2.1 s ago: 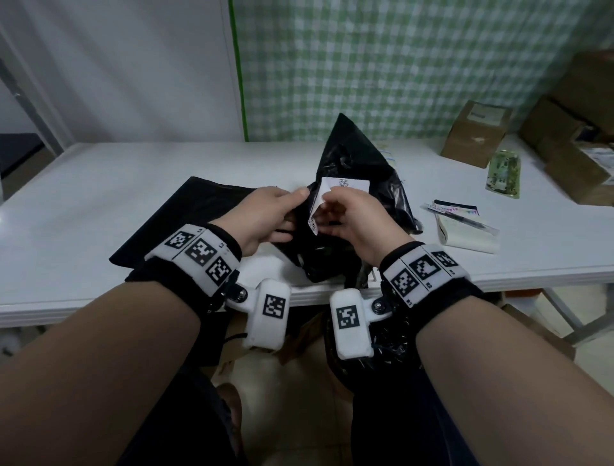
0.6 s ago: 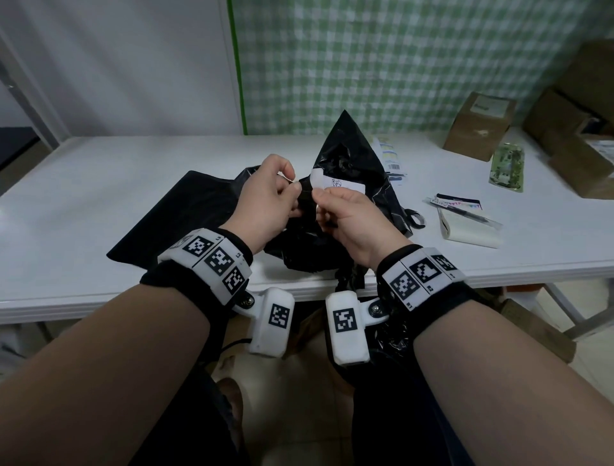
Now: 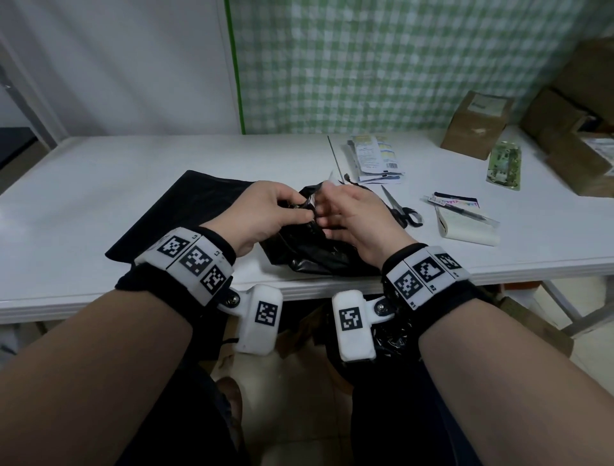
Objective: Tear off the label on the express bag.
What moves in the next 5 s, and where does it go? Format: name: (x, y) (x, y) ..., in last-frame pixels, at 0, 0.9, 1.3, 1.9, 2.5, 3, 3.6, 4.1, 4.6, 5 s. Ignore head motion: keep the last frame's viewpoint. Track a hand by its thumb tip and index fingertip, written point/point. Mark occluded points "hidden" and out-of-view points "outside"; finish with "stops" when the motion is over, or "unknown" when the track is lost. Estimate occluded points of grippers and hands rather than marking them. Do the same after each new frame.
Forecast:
torn crumpled black express bag: (317, 245) (304, 251) (304, 252) (304, 261) (304, 253) (300, 255) (311, 246) (321, 239) (310, 255) (320, 245)
white shipping label: (334, 181) (339, 244) (335, 234) (337, 235) (321, 201) (318, 219) (331, 202) (329, 206) (324, 221) (326, 208)
left hand: (314, 215)/(314, 211) (306, 204)/(308, 210) (302, 209)/(304, 217) (310, 215)/(303, 221) (298, 211)/(290, 213) (315, 204)/(308, 223) (296, 197)/(294, 212) (315, 186)/(310, 223) (318, 197)/(306, 219) (315, 188)/(320, 215)
right hand: (320, 182)/(316, 199) (312, 207)/(309, 210) (313, 207)/(314, 211) (306, 199)/(311, 215) (328, 184)/(319, 203) (302, 191)/(311, 222) (329, 189)/(319, 196) (325, 196)/(319, 202) (317, 185)/(314, 215) (324, 192)/(308, 204)

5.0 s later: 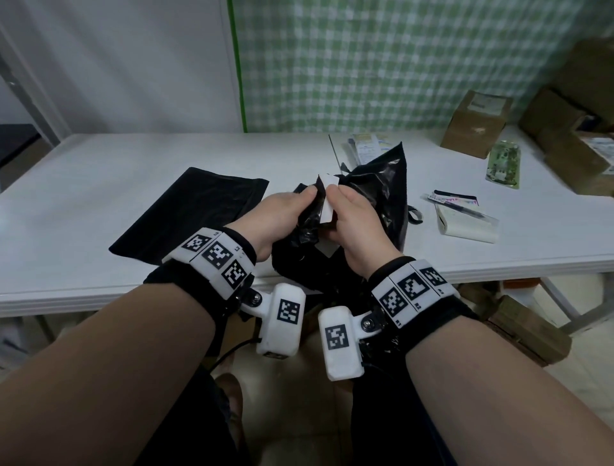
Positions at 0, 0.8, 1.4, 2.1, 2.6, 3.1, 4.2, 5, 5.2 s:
torn crumpled black express bag: (321, 240) (319, 241) (313, 246) (312, 251) (319, 250) (318, 246) (318, 246) (295, 249) (295, 254)
white shipping label: (327, 204) (321, 207) (317, 217) (328, 219) (320, 219) (321, 214) (335, 199) (331, 214) (314, 225)
left hand: (317, 184)/(322, 210) (291, 185)/(291, 193) (278, 190)/(278, 197) (315, 189)/(301, 198) (313, 179)/(319, 202) (296, 178)/(291, 201) (310, 189)/(301, 212) (270, 196)/(272, 199) (292, 190)/(307, 179)
right hand: (326, 188)/(310, 200) (324, 185)/(332, 214) (326, 190)/(328, 214) (328, 185)/(325, 210) (316, 184)/(303, 205) (319, 187)/(321, 208) (316, 192)/(320, 202) (324, 214)/(324, 213) (306, 224)/(303, 238)

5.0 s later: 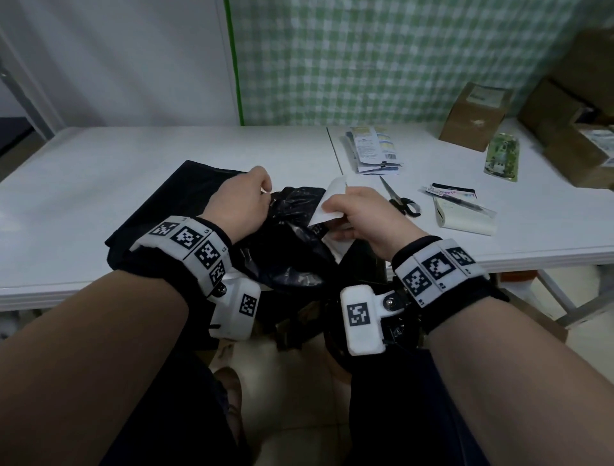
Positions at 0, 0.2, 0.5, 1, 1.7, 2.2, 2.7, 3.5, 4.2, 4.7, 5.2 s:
torn crumpled black express bag: (293, 242) (293, 246) (295, 241) (294, 234) (298, 237) (302, 229) (293, 229) (298, 224) (295, 225) (288, 223) (290, 226)
white shipping label: (329, 207) (312, 218) (308, 236) (302, 249) (316, 248) (327, 244) (318, 239) (328, 242) (329, 232) (335, 231) (336, 234)
left hand: (267, 188)/(269, 192) (290, 182)/(304, 171) (298, 246)/(301, 209) (303, 300)/(295, 221) (306, 297)/(292, 220) (312, 286)/(290, 204) (314, 287)/(321, 203) (318, 286)/(304, 217) (298, 224)/(299, 223) (311, 235)/(320, 227) (330, 259)/(312, 220)
right hand: (322, 207)/(322, 205) (303, 216)/(300, 231) (299, 248)/(295, 249) (298, 247)/(308, 251) (316, 248)/(321, 250) (333, 248)/(328, 242) (321, 239)/(311, 231) (338, 240)/(331, 235) (364, 212)/(347, 225) (317, 229)/(324, 252) (327, 233)/(330, 235)

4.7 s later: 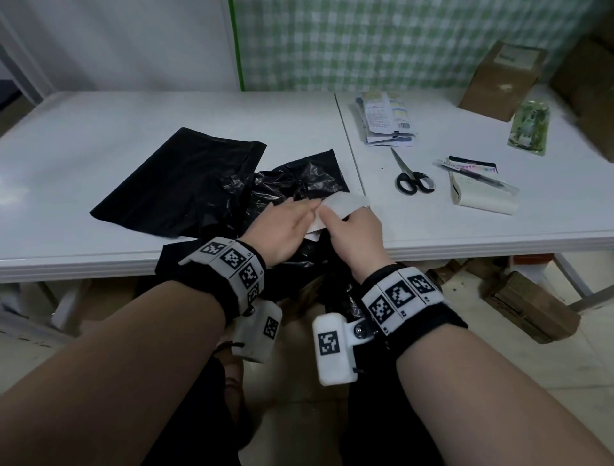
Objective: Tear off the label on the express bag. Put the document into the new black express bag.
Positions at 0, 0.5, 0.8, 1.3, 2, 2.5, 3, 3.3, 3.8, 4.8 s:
torn crumpled black express bag: (288, 197) (289, 201) (291, 200) (293, 199) (301, 210) (300, 209) (300, 208) (307, 208) (312, 117) (296, 95)
white shipping label: (338, 207) (339, 210) (345, 213) (353, 214) (464, 173) (454, 180) (412, 225) (389, 226) stops
new smooth black express bag: (178, 184) (178, 184) (178, 184) (178, 184) (178, 184) (178, 184) (178, 184) (178, 184) (178, 184) (208, 170)
left hand: (311, 211)/(322, 202) (333, 237)/(314, 195) (334, 239)/(315, 197) (337, 242)/(314, 199) (334, 246)/(308, 198) (333, 246)/(308, 198) (322, 256)/(310, 201) (302, 214)/(317, 201) (288, 113)/(258, 55) (225, 173)/(209, 178)
right hand: (319, 203)/(326, 229) (330, 209)/(333, 212) (344, 210)/(344, 213) (358, 205)/(355, 211) (456, 180)/(455, 188) (467, 199)/(450, 184) (395, 193)/(417, 191) (340, 190)/(351, 192) (347, 106)/(334, 81) (276, 134)/(275, 132)

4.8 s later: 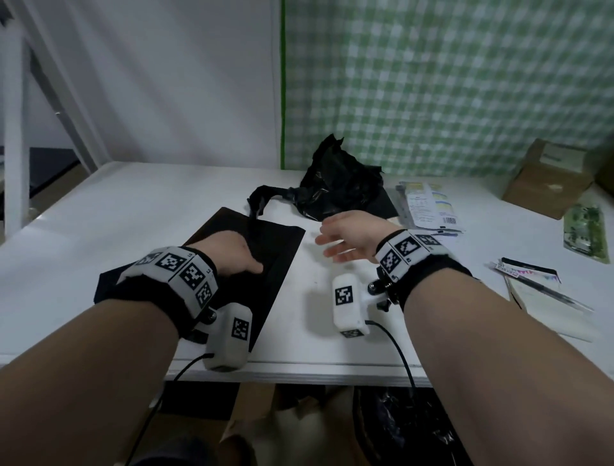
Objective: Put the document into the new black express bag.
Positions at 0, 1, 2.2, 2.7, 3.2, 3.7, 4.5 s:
new smooth black express bag: (248, 264) (333, 313) (352, 321) (373, 317) (355, 312) (350, 341) (333, 296)
left hand: (264, 267)/(246, 268) (317, 292)/(332, 288) (295, 252)/(320, 254) (330, 281)/(336, 291) (297, 261)/(336, 293) (353, 316)/(358, 259) (286, 281)/(305, 250)
right hand: (322, 230)/(320, 227) (356, 279)/(355, 280) (383, 322)/(385, 322) (405, 276)/(395, 281) (418, 279)/(404, 280) (368, 268)/(358, 262) (381, 270)/(352, 241)

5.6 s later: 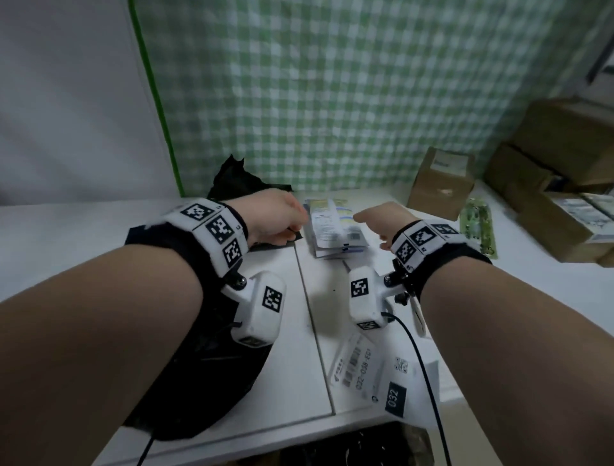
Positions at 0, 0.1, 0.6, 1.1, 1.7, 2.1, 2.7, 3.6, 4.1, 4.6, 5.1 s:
new smooth black express bag: (203, 370) (203, 370) (203, 370) (203, 370) (203, 370) (203, 370) (203, 370) (184, 335) (192, 348) (204, 343) (217, 348)
stack of printed document packets: (335, 228) (335, 228) (326, 225) (339, 196) (316, 223) (293, 329) (307, 326) (211, 429) (215, 379) (218, 364) (217, 341)
left hand: (305, 221)/(309, 224) (313, 235)/(315, 238) (305, 247)/(300, 244) (305, 249)/(299, 252) (311, 251)/(330, 207) (285, 375)/(295, 305) (260, 303)/(261, 267) (136, 386)/(173, 318) (122, 411)/(187, 334) (134, 399)/(193, 334) (143, 371)/(175, 319)
right hand: (360, 215)/(368, 219) (358, 215)/(366, 223) (317, 224)/(337, 227) (320, 210)/(332, 200) (304, 260)/(301, 213) (281, 378)/(286, 316) (292, 340)/(303, 298) (200, 408)/(189, 405) (213, 349)/(229, 339) (242, 319)/(243, 321) (229, 321)/(220, 321)

